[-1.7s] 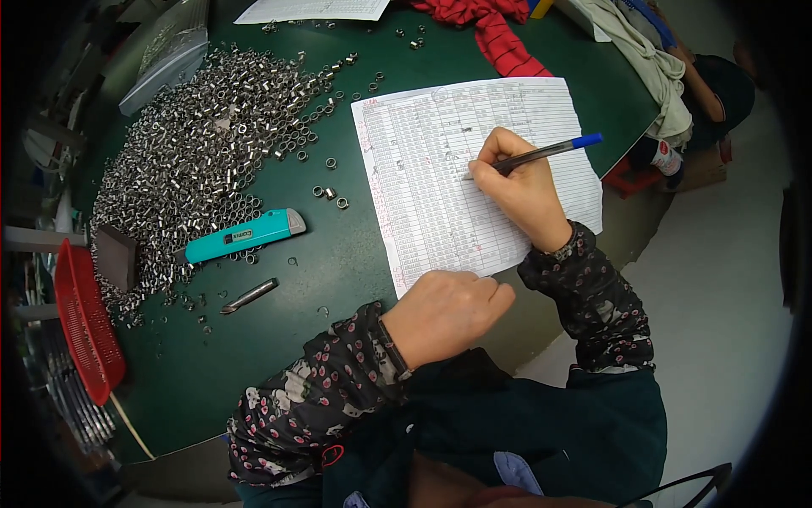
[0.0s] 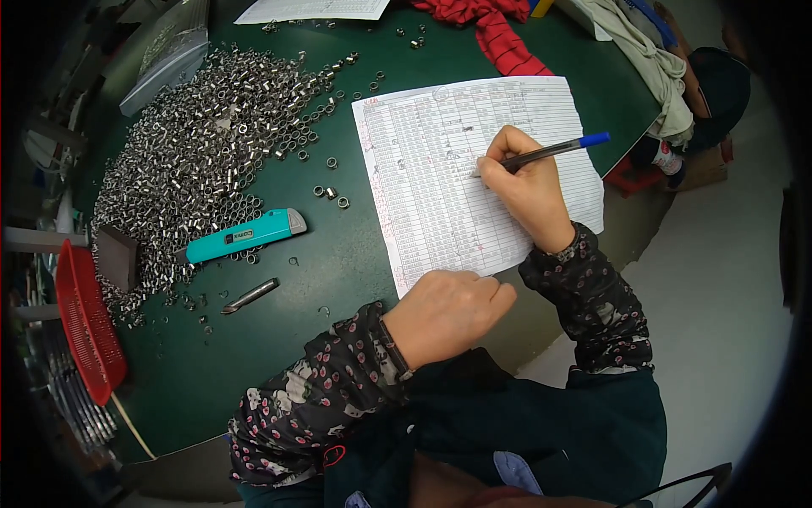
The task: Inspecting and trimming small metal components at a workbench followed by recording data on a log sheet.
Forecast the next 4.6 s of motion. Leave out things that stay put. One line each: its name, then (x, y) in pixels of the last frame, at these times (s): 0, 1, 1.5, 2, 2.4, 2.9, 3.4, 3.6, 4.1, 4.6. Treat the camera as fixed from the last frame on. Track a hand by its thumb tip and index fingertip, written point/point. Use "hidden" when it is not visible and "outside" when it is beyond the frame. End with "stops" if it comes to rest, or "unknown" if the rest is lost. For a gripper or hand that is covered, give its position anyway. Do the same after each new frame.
ballpoint pen with blue cap: (540, 154) (544, 153) (546, 152) (549, 154) (549, 151) (623, 187) (640, 220) (635, 223) stops
right hand: (483, 167)/(494, 170) (487, 166)/(500, 170) (490, 165)/(503, 171) (492, 164)/(505, 170) (495, 164)/(507, 169) (579, 140)/(574, 137) (631, 190)/(632, 185) (621, 193)/(614, 191) (609, 194)/(610, 188) (608, 189)/(613, 183)

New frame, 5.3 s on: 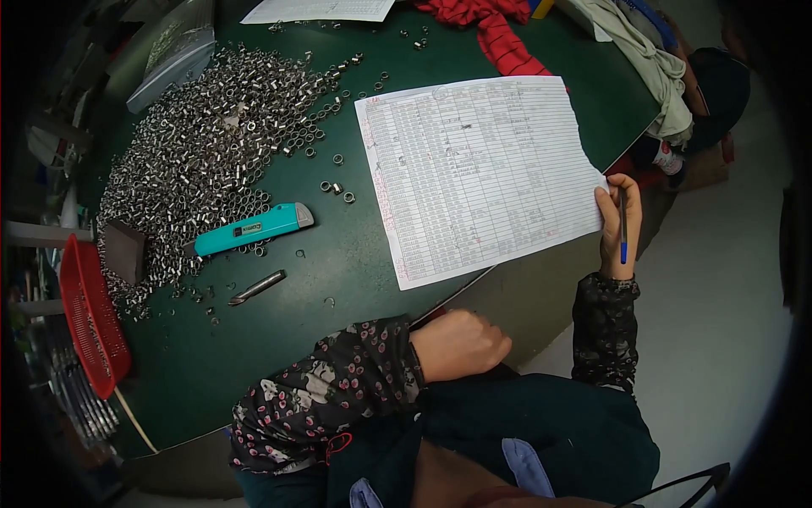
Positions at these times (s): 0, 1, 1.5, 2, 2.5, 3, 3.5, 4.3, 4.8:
ballpoint pen with blue cap: (623, 224) (619, 226) (618, 227) (619, 227) (620, 220) hidden hidden (622, 212) (628, 143)
printed paper log sheet: (481, 175) (481, 175) (482, 174) (483, 168) (489, 155) hidden hidden (484, 147) (478, 142)

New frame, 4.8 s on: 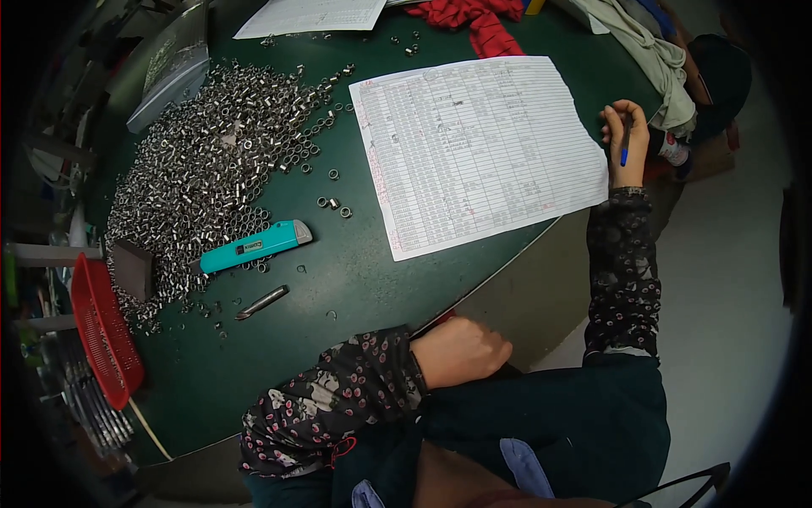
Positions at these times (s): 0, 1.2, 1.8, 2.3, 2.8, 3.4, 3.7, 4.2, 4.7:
ballpoint pen with blue cap: (627, 137) (571, 209) (340, 350) (279, 330) (279, 330) (279, 330) (268, 349) (458, 130) (523, 137)
teal utility knife: (252, 248) (252, 248) (252, 248) (252, 248) (260, 234) (259, 196) stops
left hand: (489, 356)/(484, 351) (218, 306)/(237, 297) (154, 272)/(160, 265) (206, 277)/(198, 270) (218, 276)/(205, 278) (211, 282)/(202, 281) (207, 287)/(196, 288) (206, 283)/(196, 283) (169, 281)/(175, 285)
right hand: (606, 107)/(612, 107) (505, 135)/(519, 133) (330, 317)/(325, 317) (274, 304)/(268, 300) (274, 248)/(266, 226) (264, 276)/(246, 265) (277, 330)/(270, 325) (478, 155)/(481, 146) (507, 153)/(519, 140)

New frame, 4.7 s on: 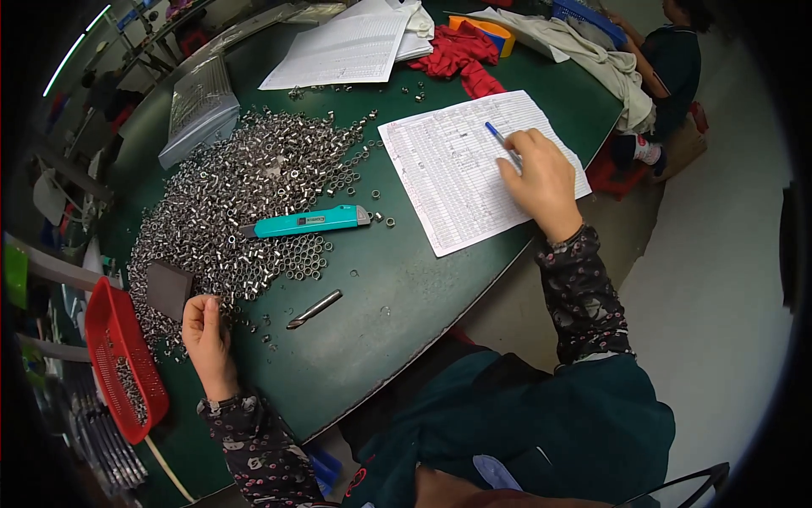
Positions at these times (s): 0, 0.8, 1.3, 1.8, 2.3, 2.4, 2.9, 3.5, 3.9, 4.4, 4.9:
ballpoint pen with blue cap: (514, 154) (472, 187) stops
teal utility knife: (306, 222) (301, 229) (287, 233) (299, 228) (304, 224) (304, 224) (310, 215) (286, 265) stops
small metal ring: (214, 298) (207, 307) (204, 313) (204, 310) (208, 303) (207, 304) (209, 296) (213, 291) (217, 294) stops
left hand: (210, 302)/(215, 306) (195, 313)/(198, 301) (193, 314)/(198, 310) (189, 311)/(198, 306) (196, 306)/(204, 298) (196, 307)/(205, 298) (203, 302)/(208, 292) (204, 298)/(212, 291) (206, 299)/(213, 291) (207, 299)/(218, 294) (207, 298)/(219, 296)
right hand: (505, 166)/(512, 154) (307, 231)/(306, 211) (303, 249)/(303, 231) (306, 241)/(305, 223) (323, 218)/(322, 198) (323, 227)/(319, 205) (328, 227)/(323, 208) (297, 279)/(288, 258) (299, 285)/(292, 266) (299, 288)/(291, 270) (297, 287)/(288, 264)

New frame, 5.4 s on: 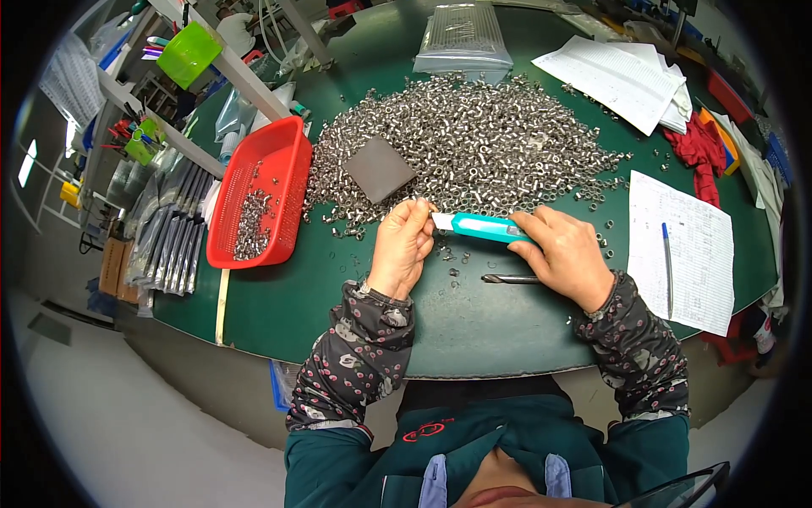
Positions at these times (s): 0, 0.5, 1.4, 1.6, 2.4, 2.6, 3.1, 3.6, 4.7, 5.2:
left hand: (420, 200)/(429, 211) (421, 200)/(428, 214) (437, 213)/(438, 226) (425, 205)/(433, 210) (423, 206)/(428, 198) (422, 207)/(427, 201) (421, 206)/(428, 201) (423, 208)/(432, 203) (420, 207)/(433, 208) (417, 203)/(431, 202)
right hand: (518, 247)/(518, 219) (523, 247)/(521, 217) (541, 232)/(532, 203) (534, 239)/(533, 207) (516, 247)/(512, 233) (515, 247)/(510, 233) (519, 245)/(517, 224) (522, 240)/(522, 215) (522, 241)/(523, 216) (527, 234)/(530, 209)

